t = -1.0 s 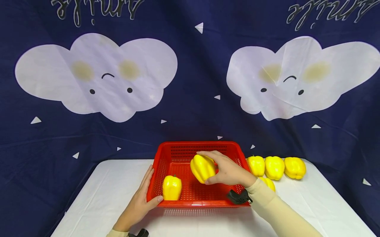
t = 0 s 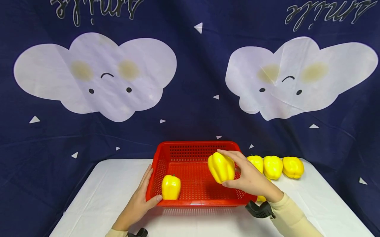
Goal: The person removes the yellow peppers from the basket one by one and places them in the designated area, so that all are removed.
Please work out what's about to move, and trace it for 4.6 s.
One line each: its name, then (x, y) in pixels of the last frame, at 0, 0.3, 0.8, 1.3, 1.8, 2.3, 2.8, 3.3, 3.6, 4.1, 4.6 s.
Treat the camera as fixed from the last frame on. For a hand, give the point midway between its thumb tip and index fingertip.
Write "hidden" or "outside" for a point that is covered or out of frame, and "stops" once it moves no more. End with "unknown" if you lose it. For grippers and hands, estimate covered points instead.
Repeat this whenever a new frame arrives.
yellow bell pepper: (221, 167) (228, 170) (240, 173) (251, 176) (262, 178) (269, 180) (276, 181) (282, 183) (284, 184) (285, 184) (286, 186)
right hand: (220, 168) (227, 170) (240, 173) (251, 176) (263, 178) (271, 179) (277, 181) (281, 183) (284, 183) (285, 184) (287, 186)

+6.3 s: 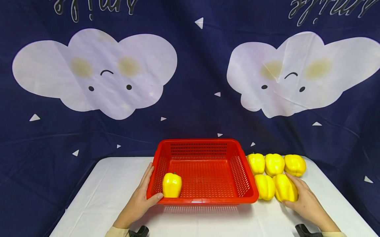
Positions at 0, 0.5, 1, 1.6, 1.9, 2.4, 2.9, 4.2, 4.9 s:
right hand: (286, 188) (286, 188) (289, 186) (281, 180) (271, 173) (249, 165) (228, 160) (188, 159) (176, 171)

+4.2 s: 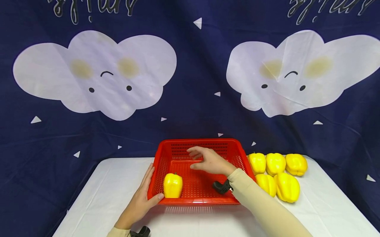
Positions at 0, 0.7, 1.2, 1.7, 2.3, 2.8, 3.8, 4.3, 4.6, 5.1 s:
yellow bell pepper: (173, 186) (173, 186) (173, 186) (174, 185) (174, 185) (174, 186) (173, 180) (177, 175) (181, 171) (191, 165)
right hand: (189, 159) (177, 172) (174, 180) (175, 185) (175, 187) (175, 187) (173, 183) (176, 176) (179, 172) (190, 166)

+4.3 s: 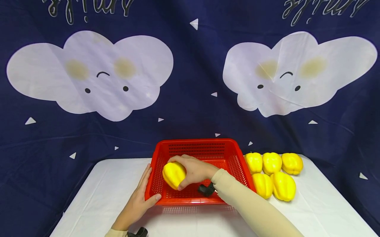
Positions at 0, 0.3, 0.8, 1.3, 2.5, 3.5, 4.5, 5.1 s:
yellow bell pepper: (175, 175) (178, 171) (188, 165) (204, 162) (255, 170) (277, 178) (298, 179) (307, 179)
right hand: (173, 176) (177, 173) (187, 166) (204, 161) (256, 169) (278, 176) (299, 178) (309, 177)

